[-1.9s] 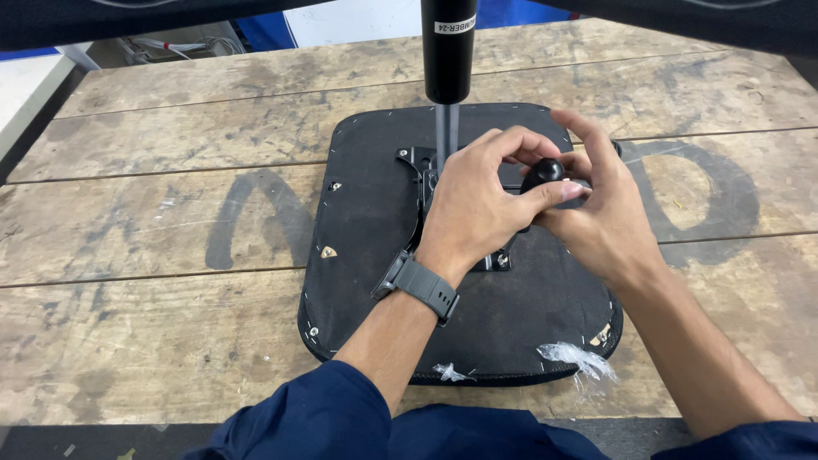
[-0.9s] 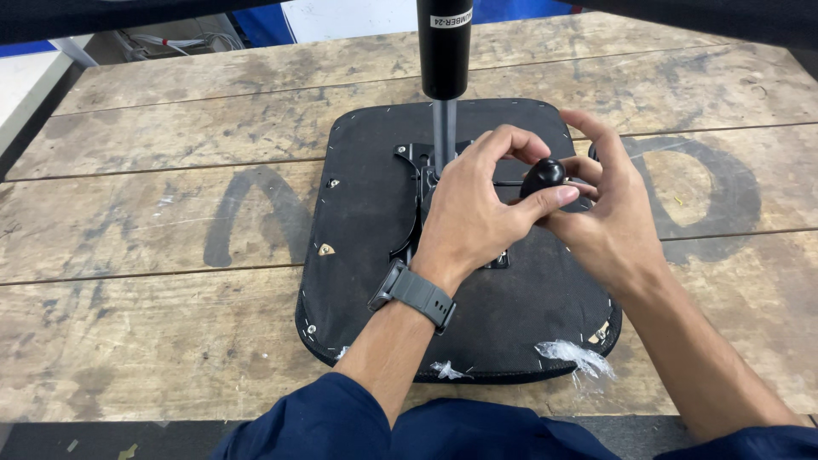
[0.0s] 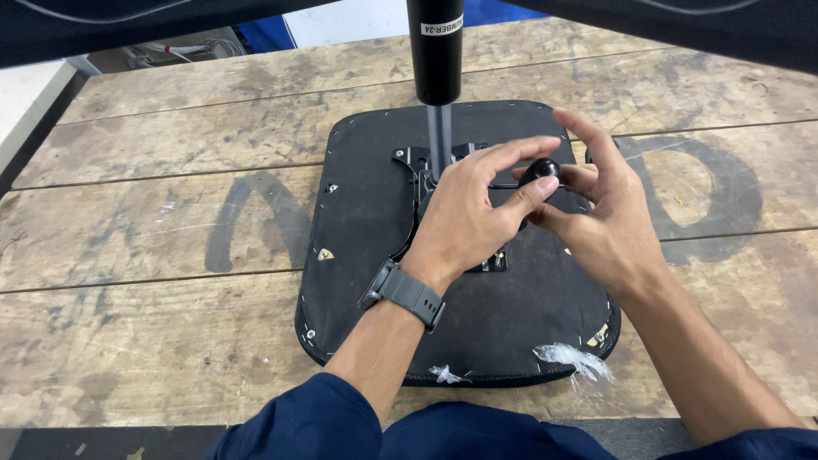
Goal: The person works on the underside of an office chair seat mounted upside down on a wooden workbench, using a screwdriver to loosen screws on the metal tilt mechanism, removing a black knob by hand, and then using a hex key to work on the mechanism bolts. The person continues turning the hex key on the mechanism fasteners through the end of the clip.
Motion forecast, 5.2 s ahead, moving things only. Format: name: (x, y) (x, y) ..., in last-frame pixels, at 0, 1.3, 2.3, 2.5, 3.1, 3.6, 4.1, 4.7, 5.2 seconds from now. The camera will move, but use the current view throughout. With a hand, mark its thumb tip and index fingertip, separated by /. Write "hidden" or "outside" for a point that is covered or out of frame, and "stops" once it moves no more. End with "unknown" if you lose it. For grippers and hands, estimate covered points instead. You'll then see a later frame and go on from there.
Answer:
black-handled screwdriver: (534, 181) (533, 200) (528, 207) (529, 202) (528, 197) (527, 189) (532, 192) (534, 203) (537, 209)
left hand: (559, 190)/(553, 150) (423, 270)/(419, 287) (407, 282)/(397, 321) stops
right hand: (524, 212)/(556, 118) (524, 179)/(541, 141) (534, 177)/(542, 144) (554, 168)/(554, 134) (554, 158)/(554, 125) (548, 149)/(549, 113) (535, 157)/(544, 120) (539, 173)/(550, 137) (542, 180)/(558, 143)

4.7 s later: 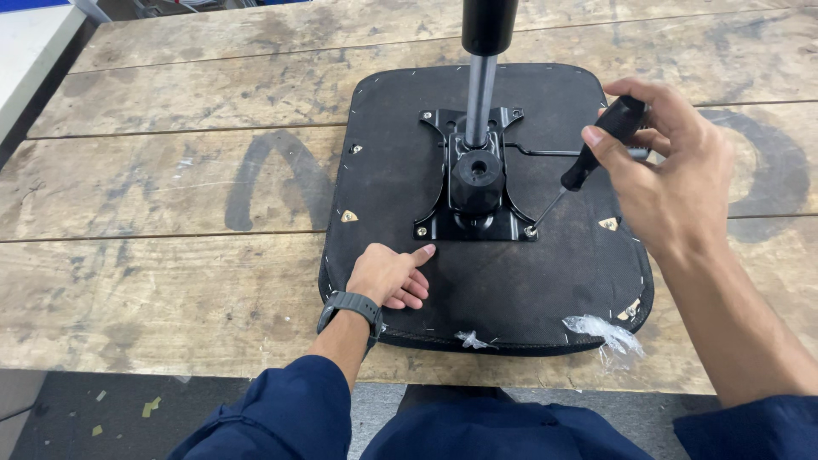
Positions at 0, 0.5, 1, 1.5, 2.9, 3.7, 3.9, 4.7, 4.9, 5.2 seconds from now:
black-handled screwdriver: (583, 166) (588, 171) (587, 166) (586, 175) (603, 168) (629, 197) (578, 241) (540, 264) stops
right hand: (592, 134)/(610, 92) (598, 140)/(618, 99) (603, 134)/(622, 87) (599, 147)/(617, 112) (618, 145)/(651, 103) (670, 159)/(702, 132) (618, 208)/(641, 201) (532, 236)/(536, 223) stops

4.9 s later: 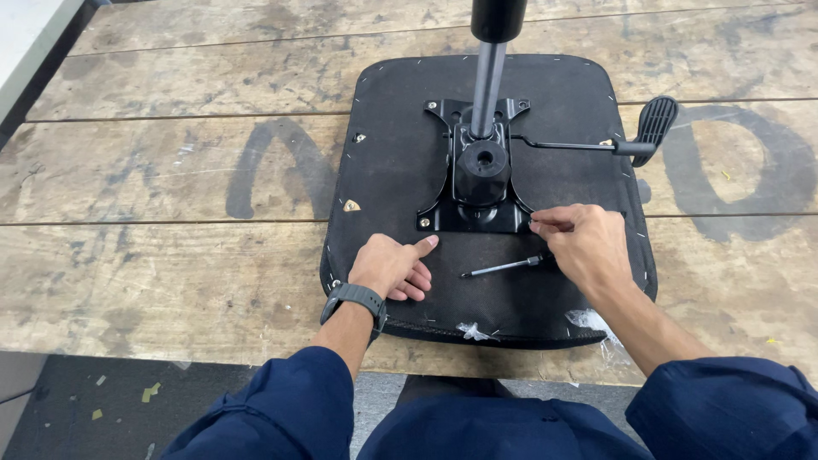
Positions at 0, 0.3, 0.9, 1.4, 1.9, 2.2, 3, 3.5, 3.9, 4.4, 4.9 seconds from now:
left hand: (434, 238)/(423, 279) (435, 238)/(425, 279) (436, 238)/(425, 279) (434, 240)/(424, 280) (434, 241)/(425, 279) (437, 241)/(427, 280) (433, 238)/(435, 268) (430, 235)/(433, 265) (438, 242)/(431, 259) (462, 263)/(445, 255) (472, 268)/(461, 261)

